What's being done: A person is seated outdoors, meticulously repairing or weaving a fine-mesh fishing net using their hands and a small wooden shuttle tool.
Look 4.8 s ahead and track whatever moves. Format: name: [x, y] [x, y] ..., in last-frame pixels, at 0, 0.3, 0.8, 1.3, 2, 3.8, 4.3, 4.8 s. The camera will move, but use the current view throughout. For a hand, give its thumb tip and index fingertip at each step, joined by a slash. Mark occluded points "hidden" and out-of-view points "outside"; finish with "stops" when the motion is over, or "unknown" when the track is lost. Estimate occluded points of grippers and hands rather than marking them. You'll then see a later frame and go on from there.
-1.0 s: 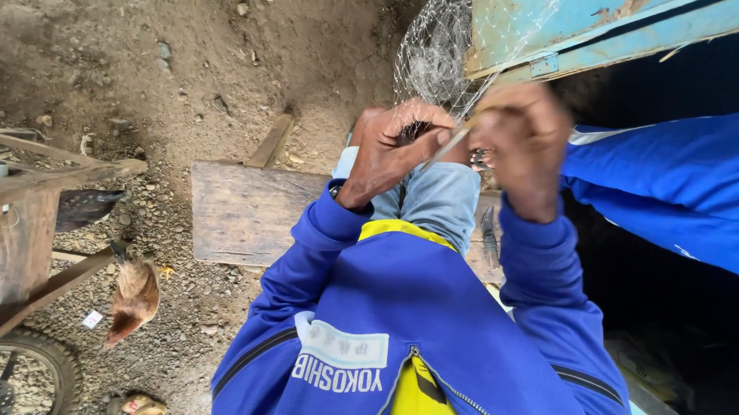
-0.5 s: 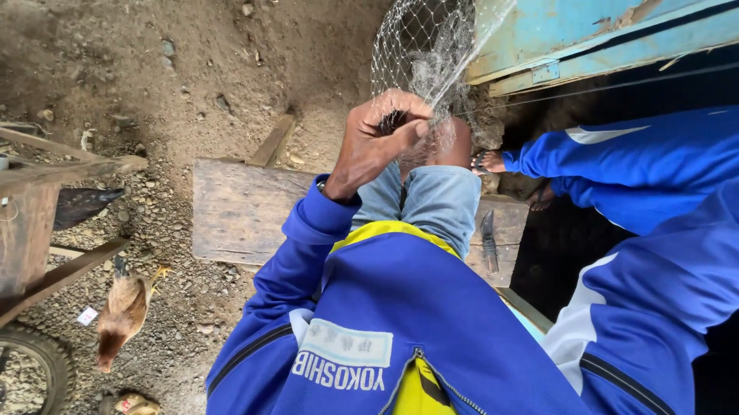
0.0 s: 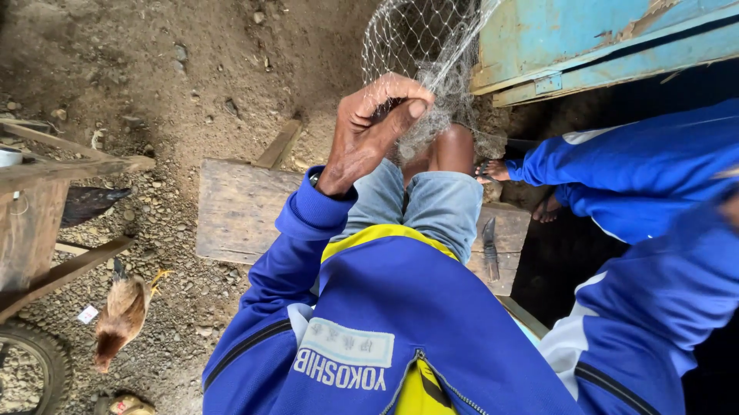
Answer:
fine-mesh fishing net: [430, 63] [433, 61] [423, 58] [417, 66] [417, 71] [418, 69] [442, 54] [417, 57]
wooden netting shuttle: hidden hidden [463, 132] [469, 145] [459, 154] [679, 90] hidden hidden
left hand: [423, 105]/[429, 101] [431, 106]/[440, 101] [413, 90]/[423, 82] [398, 83]/[406, 87] [400, 91]/[410, 92] [412, 107]/[417, 102] [446, 117]/[434, 107] [402, 98]/[415, 100]
right hand: outside [462, 98]/[455, 83] [427, 142]/[429, 143] [437, 135]/[440, 137] [426, 147]/[433, 147] [708, 86]/[722, 96] [379, 279]/[351, 288] [486, 139]/[452, 132]

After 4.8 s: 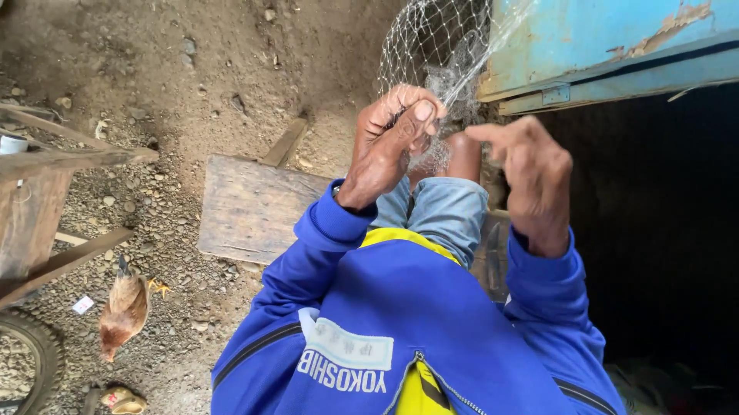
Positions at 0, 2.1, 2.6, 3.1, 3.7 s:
wooden netting shuttle: hidden hidden hidden [703, 202] [665, 233]
left hand: [427, 103]/[439, 106] [439, 127]/[441, 118] [438, 128]/[437, 122] [419, 103]/[423, 107] [443, 108]/[445, 112]

